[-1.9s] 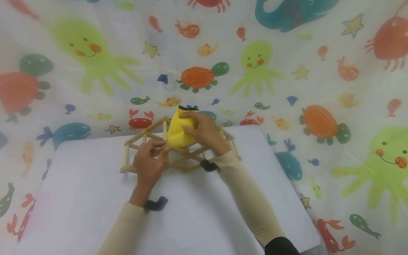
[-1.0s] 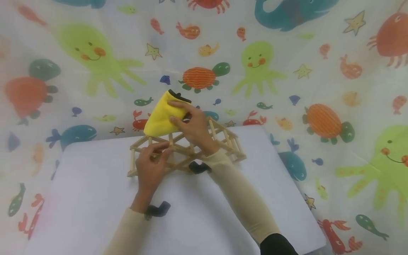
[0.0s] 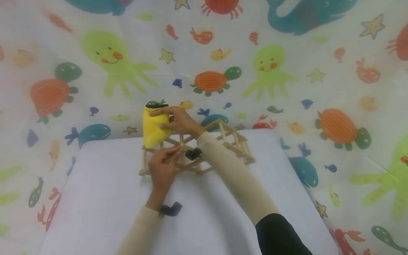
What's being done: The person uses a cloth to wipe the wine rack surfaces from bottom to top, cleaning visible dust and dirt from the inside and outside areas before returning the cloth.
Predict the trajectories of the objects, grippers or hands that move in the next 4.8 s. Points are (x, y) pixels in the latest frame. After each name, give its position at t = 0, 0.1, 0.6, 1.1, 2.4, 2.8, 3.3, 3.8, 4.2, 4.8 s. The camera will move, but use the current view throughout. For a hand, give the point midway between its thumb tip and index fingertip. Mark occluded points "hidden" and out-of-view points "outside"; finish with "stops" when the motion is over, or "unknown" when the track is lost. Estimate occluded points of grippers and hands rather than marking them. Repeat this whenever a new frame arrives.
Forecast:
yellow cloth with black trim: (156, 126) (154, 128) (159, 131) (163, 130) (160, 134) (166, 129) (164, 126) (165, 117) (163, 121) (167, 123)
left hand: (176, 150) (175, 149) (178, 145) (180, 146) (178, 148) (176, 146) (176, 146) (169, 150) (144, 159) (141, 167)
right hand: (151, 121) (150, 122) (154, 128) (160, 128) (155, 135) (159, 128) (160, 122) (160, 113) (159, 117) (163, 118)

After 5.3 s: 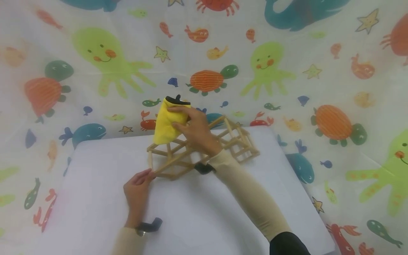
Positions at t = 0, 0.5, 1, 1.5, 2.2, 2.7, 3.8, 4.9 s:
yellow cloth with black trim: (171, 120) (169, 129) (172, 139) (174, 145) (171, 134) (172, 139) (169, 138) (155, 131)
left hand: (148, 172) (157, 171) stops
right hand: (166, 116) (165, 126) (166, 133) (166, 137) (166, 131) (165, 134) (164, 134) (151, 125)

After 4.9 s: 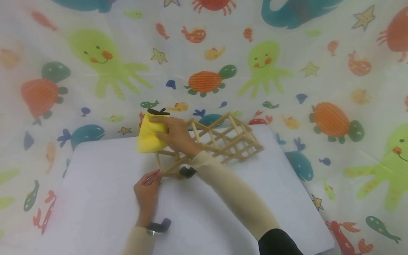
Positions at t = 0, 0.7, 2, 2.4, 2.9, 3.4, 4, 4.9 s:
yellow cloth with black trim: (152, 132) (148, 147) (154, 139) (152, 142) (148, 144) (156, 137) (155, 140) (151, 152)
left hand: (156, 172) (155, 171) (155, 166) (155, 165) (154, 164) (154, 164) (155, 165) (152, 171)
right hand: (149, 127) (145, 142) (150, 134) (148, 135) (144, 136) (150, 132) (150, 134) (143, 146)

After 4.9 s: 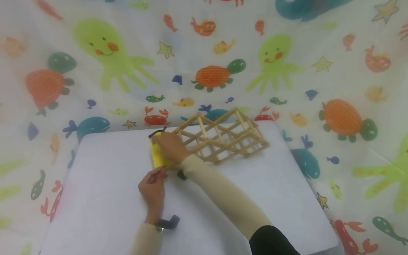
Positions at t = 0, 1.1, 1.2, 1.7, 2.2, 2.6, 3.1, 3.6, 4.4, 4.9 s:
yellow cloth with black trim: (158, 150) (162, 154) (161, 149) (160, 143) (166, 136) (171, 128) (188, 115) (184, 132) (185, 128) (236, 118)
right hand: (151, 144) (154, 148) (154, 146) (156, 139) (160, 133) (166, 125) (184, 112) (179, 127) (181, 124) (235, 115)

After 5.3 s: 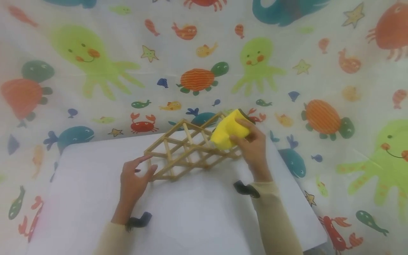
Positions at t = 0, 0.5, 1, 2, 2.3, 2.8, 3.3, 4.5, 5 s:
yellow cloth with black trim: (230, 130) (193, 116) (187, 119) (177, 117) (162, 127) (164, 147) (160, 148) (145, 162) (139, 144)
left hand: (149, 160) (167, 160) (166, 160) (153, 169) (148, 175) (147, 179) (147, 180) (144, 180) (143, 179)
right hand: (229, 126) (189, 114) (183, 117) (172, 113) (157, 121) (156, 140) (151, 143) (139, 155) (134, 140)

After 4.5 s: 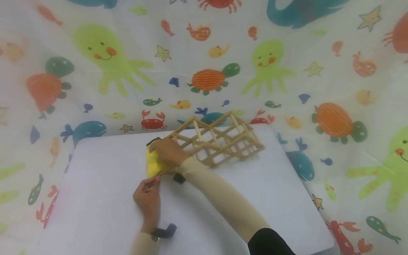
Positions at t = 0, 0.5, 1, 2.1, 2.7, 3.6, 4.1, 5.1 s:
yellow cloth with black trim: (155, 159) (151, 142) (182, 105) (205, 115) (208, 123) (213, 133) (212, 125) (230, 139)
left hand: (154, 177) (153, 176) (158, 168) (158, 170) stops
right hand: (150, 153) (146, 138) (181, 100) (203, 113) unknown

